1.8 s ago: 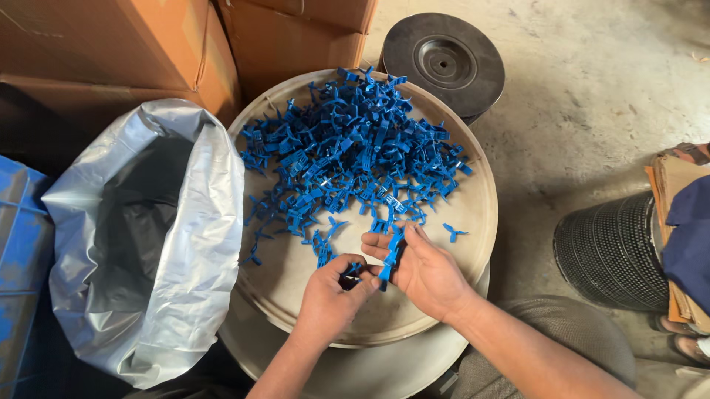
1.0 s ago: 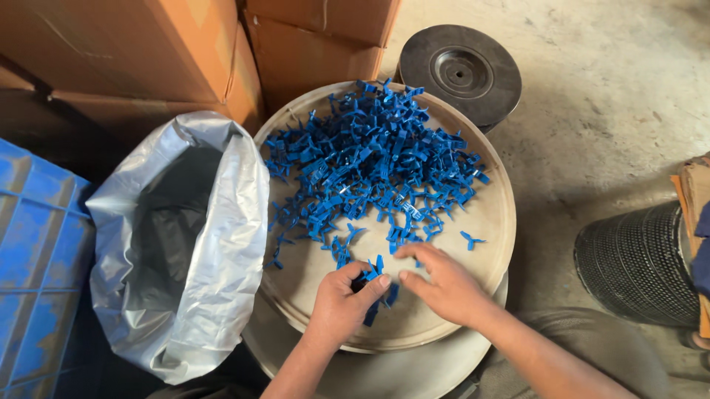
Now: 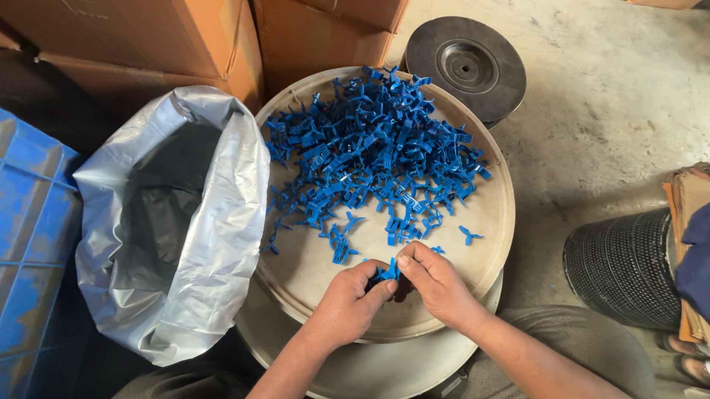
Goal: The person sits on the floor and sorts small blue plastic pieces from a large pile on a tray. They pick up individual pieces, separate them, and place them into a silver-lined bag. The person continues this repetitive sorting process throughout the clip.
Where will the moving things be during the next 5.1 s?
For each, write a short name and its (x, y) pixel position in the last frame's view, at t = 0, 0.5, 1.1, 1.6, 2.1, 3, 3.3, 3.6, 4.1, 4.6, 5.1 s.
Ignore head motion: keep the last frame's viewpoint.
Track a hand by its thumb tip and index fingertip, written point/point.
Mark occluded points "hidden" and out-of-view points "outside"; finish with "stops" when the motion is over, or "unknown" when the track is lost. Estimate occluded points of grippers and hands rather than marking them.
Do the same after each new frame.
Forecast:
blue plastic clip piece: (390, 272) (394, 275) (396, 282) (405, 286) (405, 286) (378, 291) (376, 289) (379, 279) (385, 279) (399, 273) (399, 271)
handful of blue plastic pieces: hidden hidden (368, 283) (380, 290) (343, 270) (361, 304) (362, 301) (362, 299) (362, 294) (359, 282) (353, 278)
left hand: (394, 286)/(395, 283) (391, 289)/(384, 279) (392, 293)/(390, 292) (394, 301)/(387, 300) (353, 253)/(354, 253) (372, 266)/(376, 287) (368, 263)/(373, 286) (368, 266)/(370, 271) (356, 260)/(369, 279) (379, 281)/(375, 279) (367, 278)/(367, 274)
right hand: (403, 258)/(399, 272) (398, 261)/(399, 268) (402, 269)/(394, 270) (405, 267)/(399, 276) (404, 259)/(401, 282) (391, 279)/(378, 285) (394, 280)/(379, 283) (377, 313)/(376, 272) (385, 299)/(378, 264) (391, 289)/(384, 251) (395, 288)/(385, 247)

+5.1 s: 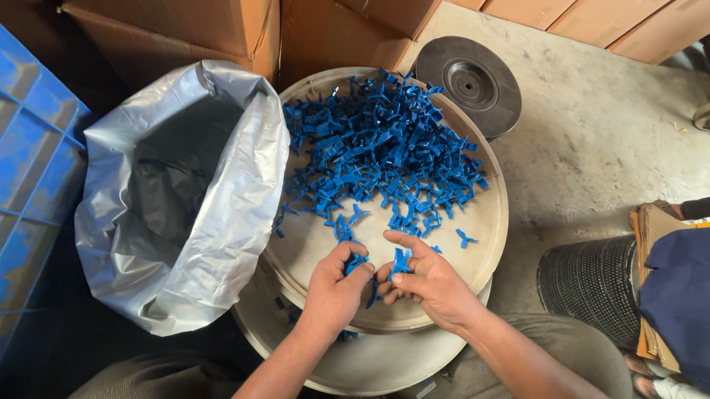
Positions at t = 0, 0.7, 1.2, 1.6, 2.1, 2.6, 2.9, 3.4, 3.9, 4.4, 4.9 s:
blue plastic clip piece: (401, 263) (393, 267) (386, 271) (397, 272) (390, 264) (353, 344) hidden hidden hidden hidden hidden
handful of blue plastic pieces: (356, 266) (351, 263) (352, 261) (352, 260) (352, 259) (340, 260) (344, 262) (355, 277) (330, 276) (341, 276) (352, 276)
left hand: (370, 267)/(369, 263) (376, 251)/(374, 260) (383, 278)/(372, 286) (366, 258)/(364, 261) (368, 256)/(372, 259) (339, 226)/(348, 228) (339, 235)/(350, 235) (371, 258)/(370, 271) (336, 245)/(344, 251) (359, 258)/(360, 263) (360, 249)/(364, 266)
right hand: (397, 277)/(388, 239) (394, 278)/(379, 247) (389, 287)/(378, 257) (398, 284)/(386, 253) (397, 265)/(384, 254) (387, 341)/(367, 333) (388, 276)/(378, 257) (377, 297)/(384, 297) (449, 253)/(451, 242) (416, 267)/(428, 263) (407, 278)/(412, 269)

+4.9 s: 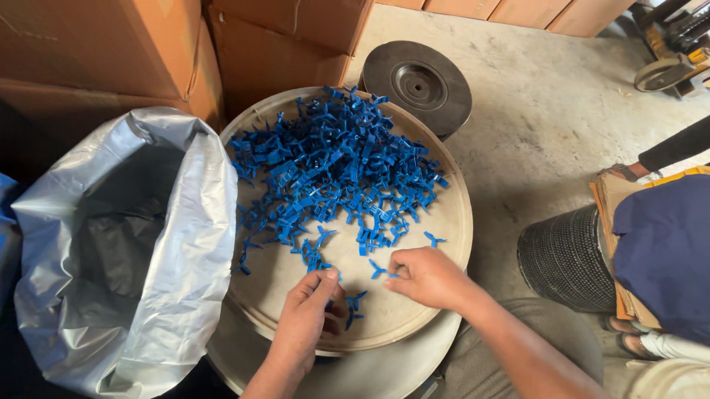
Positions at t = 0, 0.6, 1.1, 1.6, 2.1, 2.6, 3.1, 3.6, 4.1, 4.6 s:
handful of blue plastic pieces: (328, 301) (314, 297) (328, 311) (315, 298) (300, 284) (323, 322) (322, 319) (321, 315) (340, 327) (319, 317)
left hand: (332, 273)/(340, 288) (327, 281)/(335, 281) (330, 286)/(339, 299) (347, 305)/(343, 323) (315, 273)/(313, 267) (333, 294)/(329, 295) (349, 306)/(346, 323) (312, 283)/(317, 297) (353, 297)/(346, 304) (316, 290)/(321, 287)
right hand: (385, 291)/(390, 282) (388, 260)/(387, 249) (361, 297)/(365, 286) (369, 318)/(372, 310) (414, 238)/(402, 222) (404, 260)/(405, 254) (359, 321)/(363, 314) (391, 271)/(389, 257) (366, 327)/(363, 311) (388, 261)/(402, 251)

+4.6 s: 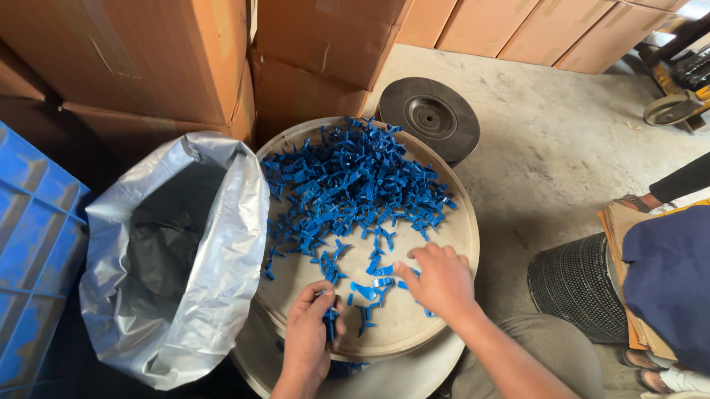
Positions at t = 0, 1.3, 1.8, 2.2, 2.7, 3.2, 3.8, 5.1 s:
handful of blue plastic pieces: (331, 319) (319, 310) (317, 312) (319, 307) (349, 315) (352, 318) (311, 311) (298, 299)
left hand: (329, 294)/(334, 292) (311, 280)/(317, 279) (311, 278)/(309, 287) (324, 282)/(321, 282) (374, 307)/(372, 315) (354, 293)/(360, 305) (299, 279)/(302, 282) (286, 278)/(288, 275)
right hand: (396, 269)/(409, 260) (329, 278)/(339, 255) (373, 287)/(373, 278) (355, 270)/(339, 261) (382, 302)/(372, 290) (374, 305)/(373, 287) (425, 271)/(419, 262) (361, 336)/(365, 320)

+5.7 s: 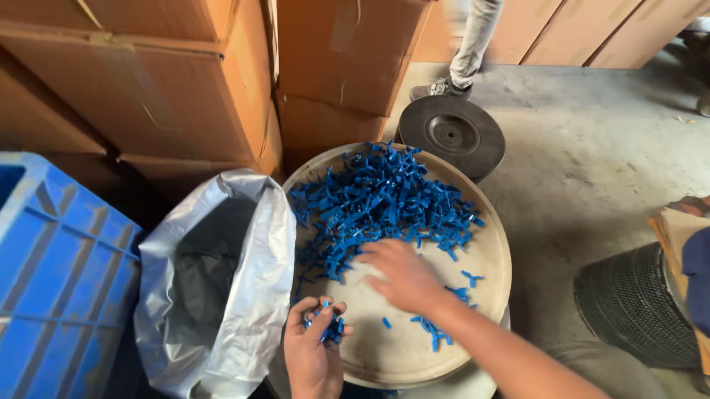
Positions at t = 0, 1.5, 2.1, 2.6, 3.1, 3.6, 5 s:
handful of blue plastic pieces: (331, 327) (371, 343) (360, 335) (351, 329) (368, 324) (349, 319) (359, 340)
left hand: (326, 312)/(314, 302) (375, 309)/(377, 323) (397, 337)/(387, 346) (345, 304)/(346, 310) (387, 310)/(382, 313) (363, 304)/(366, 314) (363, 307)/(366, 321)
right hand: (367, 283)/(360, 260) (382, 333)/(385, 323) (401, 331)/(400, 323) (395, 317)/(389, 297) (398, 323)/(396, 313) (420, 320)/(431, 321) (385, 300)/(386, 299)

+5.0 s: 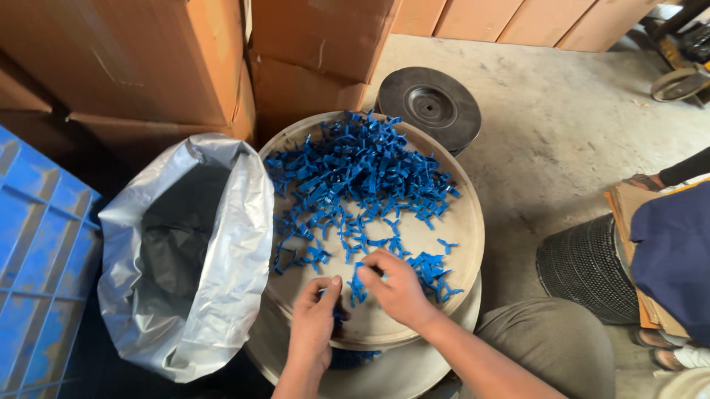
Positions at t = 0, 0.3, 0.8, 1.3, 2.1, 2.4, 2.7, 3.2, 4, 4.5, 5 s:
handful of blue plastic pieces: (334, 314) (358, 333) (312, 303) hidden hidden hidden hidden hidden hidden hidden hidden
blue Y-shaped plastic piece: (362, 269) (372, 284) hidden hidden hidden hidden hidden hidden hidden hidden hidden
small bunch of blue plastic pieces: hidden hidden hidden hidden (355, 279) (366, 282) (356, 294) (319, 314) hidden hidden (340, 275)
left hand: (337, 282)/(340, 295) (361, 291)/(368, 311) (304, 270)/(308, 282) (204, 230)/(184, 223) (361, 286)/(361, 285) (368, 295)/(361, 293) (381, 279)/(356, 262) (319, 267)/(324, 275) (343, 282)/(334, 271) (354, 287)/(343, 281) (341, 273)/(347, 285)
right hand: (360, 273)/(360, 273) (385, 276)/(378, 282) (399, 281)/(412, 280) (397, 254)/(392, 242) (371, 281)/(369, 276) (383, 278)/(383, 274) (382, 254)/(379, 248) (345, 268)/(337, 234) (372, 263)/(363, 253) (368, 273)/(363, 265) (358, 263)/(356, 262)

